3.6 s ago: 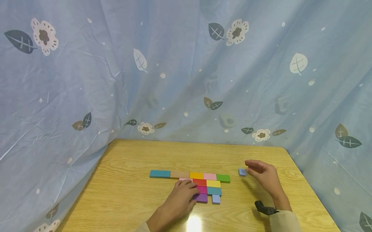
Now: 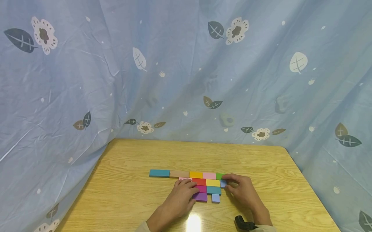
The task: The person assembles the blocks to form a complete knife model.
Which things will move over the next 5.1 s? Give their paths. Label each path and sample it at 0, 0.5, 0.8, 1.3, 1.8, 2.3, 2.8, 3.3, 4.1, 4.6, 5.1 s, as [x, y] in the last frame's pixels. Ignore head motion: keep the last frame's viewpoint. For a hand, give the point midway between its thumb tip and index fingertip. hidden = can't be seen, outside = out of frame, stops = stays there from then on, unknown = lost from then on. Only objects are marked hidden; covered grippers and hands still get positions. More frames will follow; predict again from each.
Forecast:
small light blue square block: [216, 198] [216, 198] [216, 198] [216, 198] [216, 203] [215, 204] [226, 200] [220, 197] [211, 197] stops
right hand: [225, 184] [225, 183] [229, 183] [223, 199] [221, 205] [218, 205] [227, 199] [221, 198] [212, 198] stops

